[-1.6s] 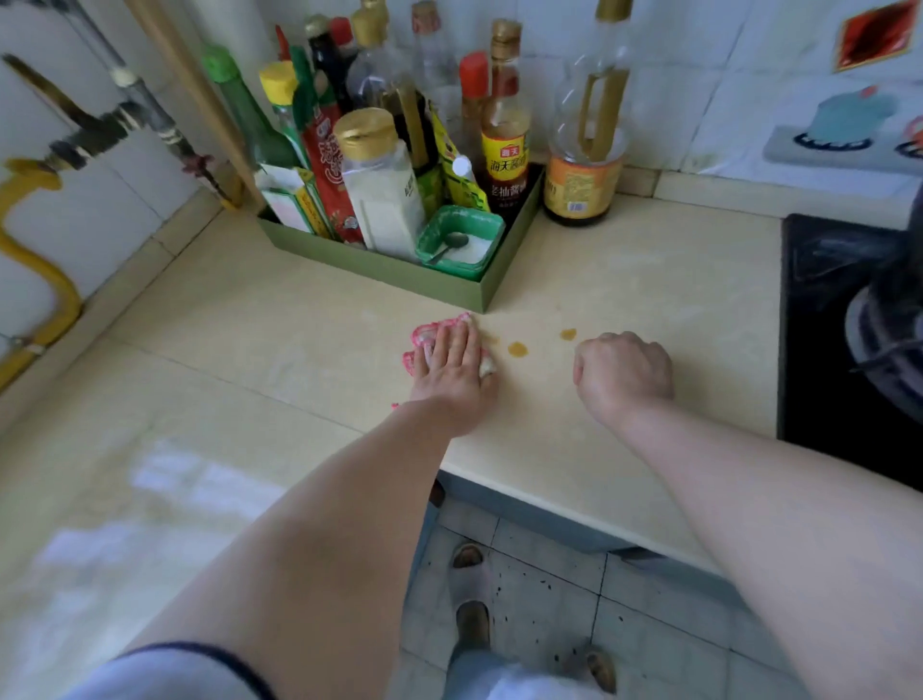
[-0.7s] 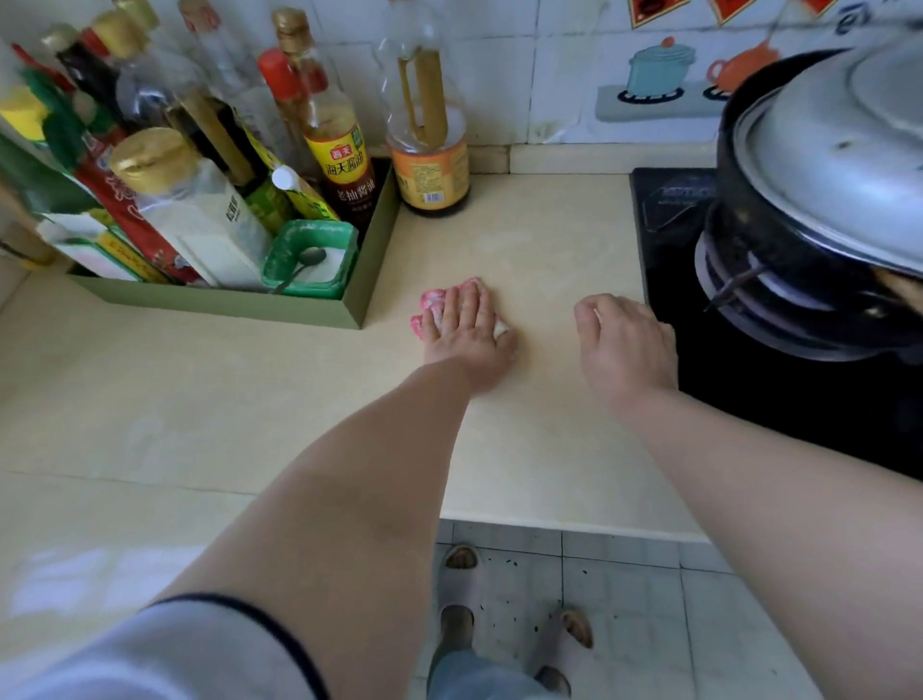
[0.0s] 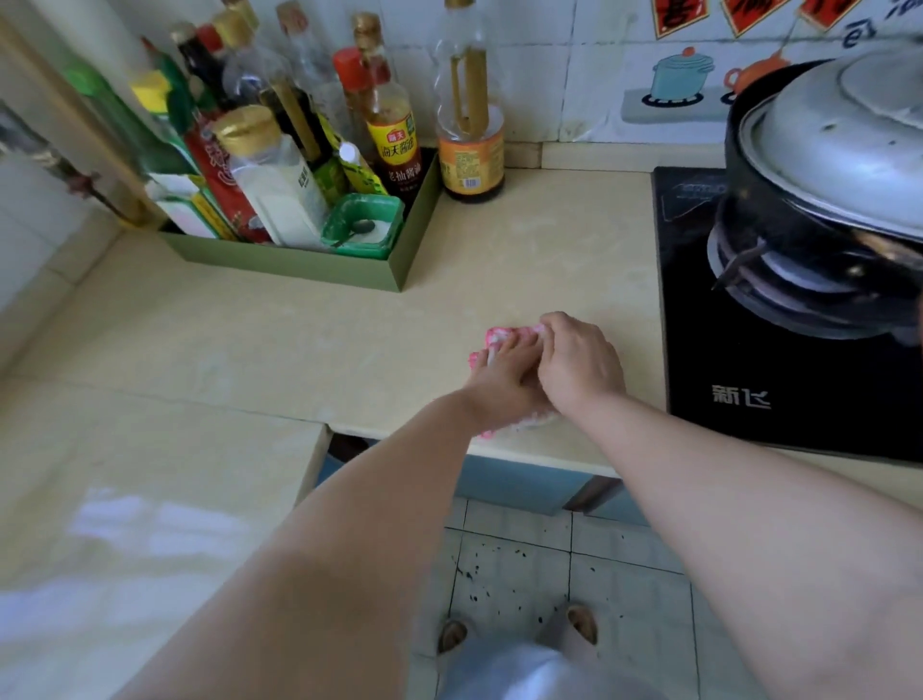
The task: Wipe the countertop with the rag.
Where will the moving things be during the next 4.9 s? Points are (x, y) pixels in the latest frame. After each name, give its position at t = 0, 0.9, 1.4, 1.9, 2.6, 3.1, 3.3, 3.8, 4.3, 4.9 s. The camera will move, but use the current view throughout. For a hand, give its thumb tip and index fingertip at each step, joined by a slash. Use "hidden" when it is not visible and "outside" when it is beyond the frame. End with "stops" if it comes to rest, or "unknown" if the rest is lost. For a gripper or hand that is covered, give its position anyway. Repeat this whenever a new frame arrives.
pink-edged white rag: (508, 372) (591, 385) (429, 389) (544, 373) (571, 258) (566, 220) (532, 241) (504, 322) (519, 274) (529, 219)
large clear bottle with orange label and gold cap: (469, 108) (469, 108) (469, 108) (469, 108) (469, 108) (469, 108) (469, 108) (469, 108) (469, 108) (476, 76)
left hand: (555, 389)/(544, 339) (428, 352)/(463, 332) (317, 361)/(350, 334) (434, 340)/(471, 332) (479, 207)/(488, 186) (468, 210)/(490, 190) (460, 218)/(480, 196) (442, 238)/(468, 211) (464, 158)/(461, 136) (484, 71)/(481, 79)
right hand: (552, 333)/(545, 318) (585, 382)/(598, 347) (401, 395)/(416, 351) (527, 369)/(567, 337) (558, 245)/(583, 218) (552, 208)/(567, 185) (513, 230)/(525, 209) (488, 338)/(484, 306) (513, 273)/(519, 242) (519, 231)/(530, 210)

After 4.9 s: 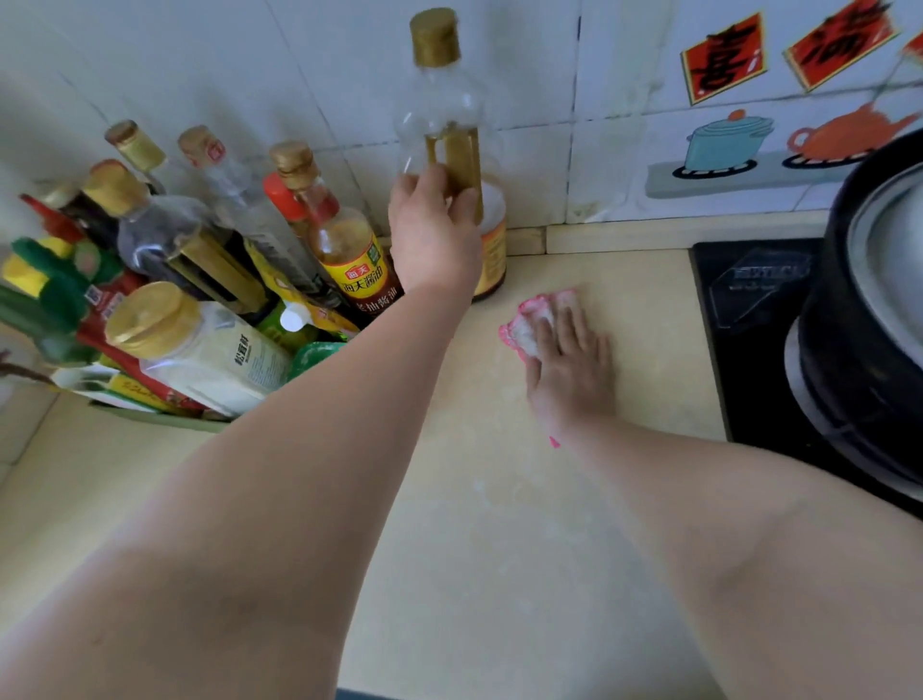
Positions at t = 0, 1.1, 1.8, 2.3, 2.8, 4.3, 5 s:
pink-edged white rag: (541, 335) hidden (441, 555) (576, 611) (315, 607) outside hidden
large clear bottle with orange label and gold cap: (453, 170) (482, 205) (493, 214) (493, 214) (493, 214) hidden hidden
left hand: (461, 189)/(459, 196) (477, 228)/(473, 235) (391, 434)/(435, 408) (381, 536)/(437, 512) outside outside unknown
right hand: (530, 355)/(540, 319) (431, 440)/(407, 411) (449, 581)/(411, 533) (603, 657)/(563, 568) (342, 637)/(283, 569) outside unknown

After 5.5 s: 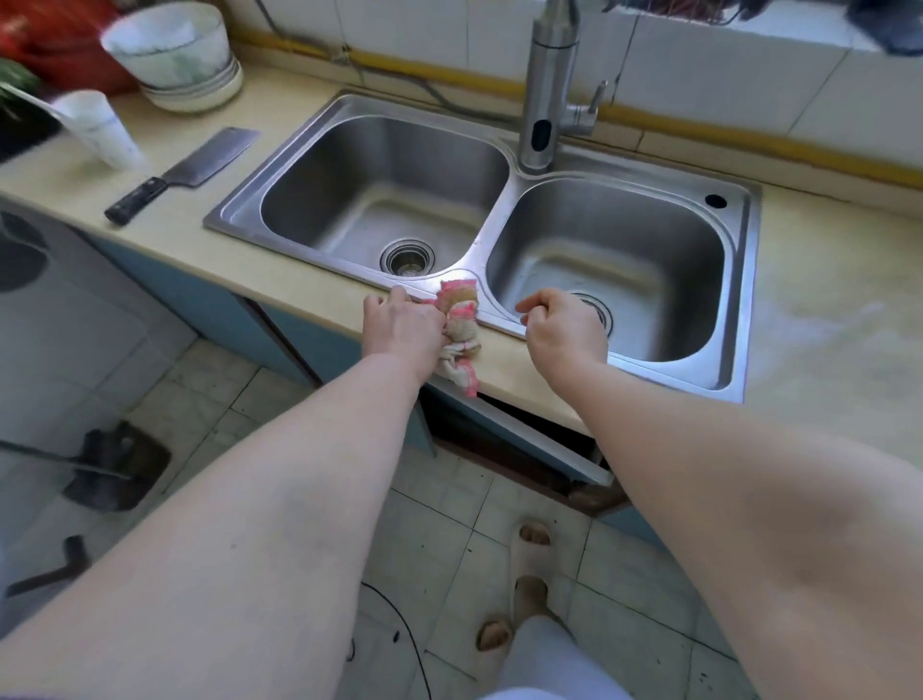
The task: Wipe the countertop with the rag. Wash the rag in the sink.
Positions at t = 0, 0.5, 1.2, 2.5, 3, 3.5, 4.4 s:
pink-edged white rag: (456, 332) (338, 277) (388, 123) (422, 178) (429, 188) (420, 193) (441, 192)
left hand: (431, 325)/(430, 327) (298, 262)/(308, 267) (378, 123)/(379, 118) (401, 181)/(417, 164) (413, 195)/(437, 187) (421, 209)/(426, 194) (390, 201)/(406, 188)
right hand: (546, 309)/(517, 305) (406, 208)/(380, 213) (484, 140)/(479, 137) (447, 174)/(431, 200) (454, 213)/(452, 186) (419, 181)/(405, 175) (452, 179)/(441, 168)

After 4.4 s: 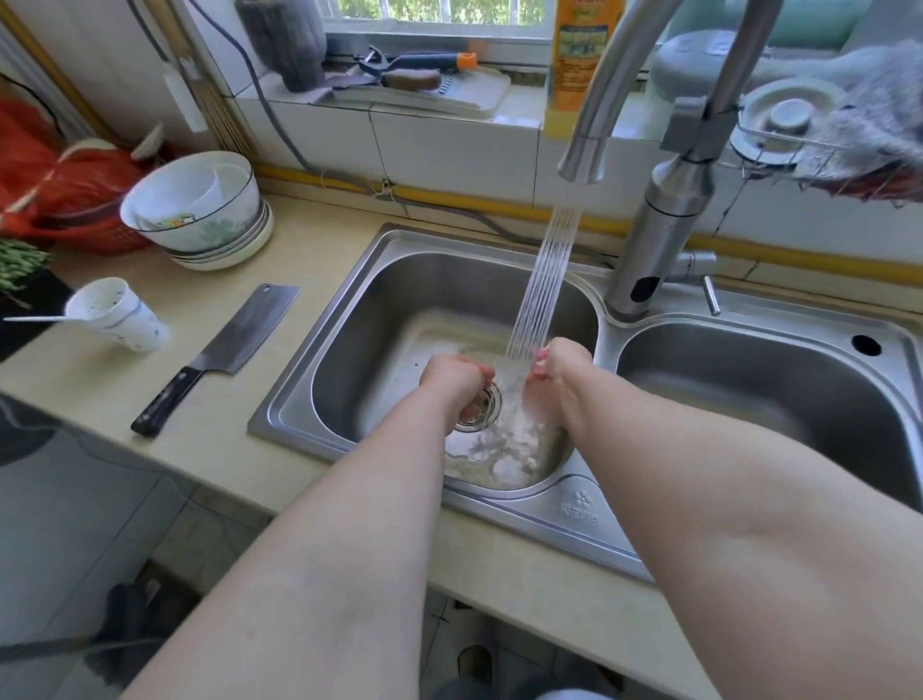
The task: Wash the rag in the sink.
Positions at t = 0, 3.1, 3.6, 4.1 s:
pink-edged white rag: (539, 378) (754, 293) (908, 97) outside
left hand: (475, 388)/(496, 377) (735, 244)/(738, 254) outside outside
right hand: (547, 355)/(542, 356) (757, 256)/(769, 252) outside (836, 58)/(820, 64)

